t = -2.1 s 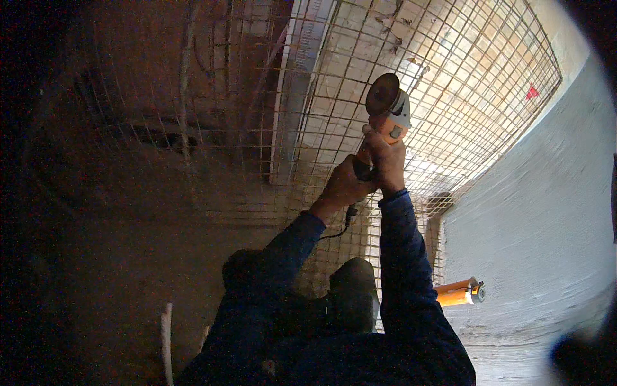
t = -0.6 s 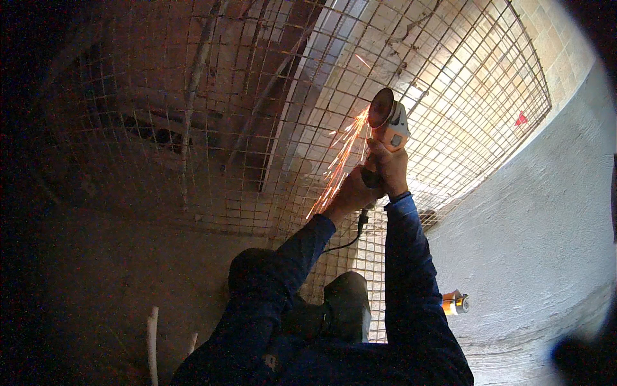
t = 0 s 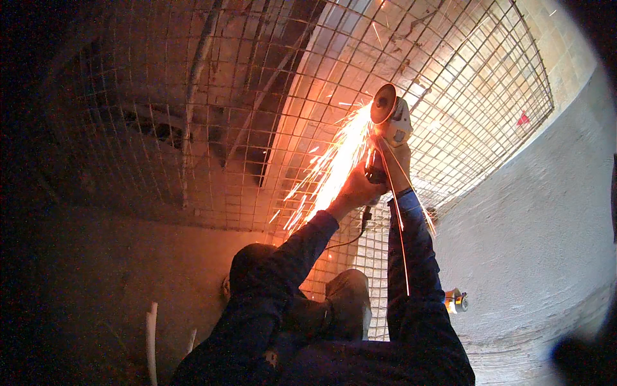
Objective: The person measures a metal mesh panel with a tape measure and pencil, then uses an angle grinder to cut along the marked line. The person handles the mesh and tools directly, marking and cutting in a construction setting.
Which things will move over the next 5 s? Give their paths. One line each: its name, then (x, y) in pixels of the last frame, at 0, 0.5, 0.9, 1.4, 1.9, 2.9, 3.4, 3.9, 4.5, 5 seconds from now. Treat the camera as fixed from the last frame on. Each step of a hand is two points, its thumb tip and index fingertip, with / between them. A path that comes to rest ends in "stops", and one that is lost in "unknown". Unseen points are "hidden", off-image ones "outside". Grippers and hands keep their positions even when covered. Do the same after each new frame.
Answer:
orange and grey angle grinder: (390, 129) (392, 129) (391, 130) (393, 128) (393, 130) (393, 129) (394, 130) (401, 130) (402, 117) (401, 119)
left hand: (393, 185)/(384, 175) (391, 185)/(382, 177) (389, 186)/(381, 176) (393, 185)/(387, 169) (395, 186)/(385, 176) (394, 186)/(382, 173) (394, 185)/(387, 175) (396, 188)/(381, 177) (398, 173)/(383, 160) (400, 174)/(391, 161)
right hand: (375, 136)/(377, 137) (375, 138)/(375, 137) (374, 140)/(376, 136) (377, 137)/(381, 133) (378, 138)/(377, 143) (378, 137)/(378, 136) (374, 139)/(378, 132) (381, 137)/(388, 135) (384, 123)/(388, 123) (384, 124)/(386, 125)

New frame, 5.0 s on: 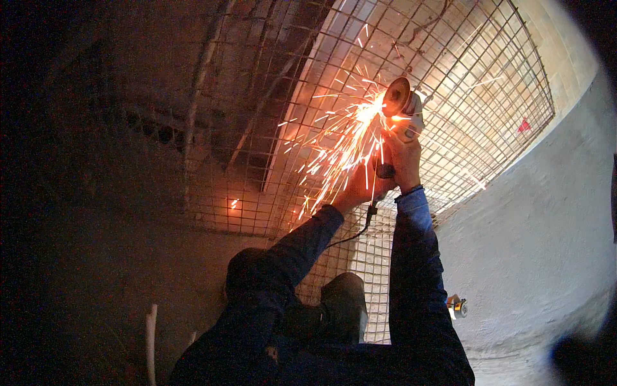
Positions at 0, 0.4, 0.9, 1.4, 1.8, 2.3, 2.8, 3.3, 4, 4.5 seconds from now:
orange and grey angle grinder: (403, 126) (404, 124) (407, 122) (405, 123) (405, 124) (407, 129) (415, 137) (409, 173) (405, 174) (407, 139)
left hand: (401, 181)/(392, 169) (400, 180)/(392, 170) (406, 179)/(397, 173) (410, 182)/(404, 164) (407, 182)/(401, 169) (403, 183)/(391, 170) (398, 192)/(384, 172) (396, 223)/(380, 200) (421, 240)/(399, 227) (431, 193)/(413, 182)
right hand: (385, 132)/(387, 132) (388, 133)/(389, 133) (392, 136)/(392, 130) (396, 133)/(394, 129) (390, 134)/(389, 131) (386, 137)/(392, 132) (400, 143)/(402, 139) (391, 174)/(393, 173) (396, 169)/(401, 167) (396, 141)/(399, 141)

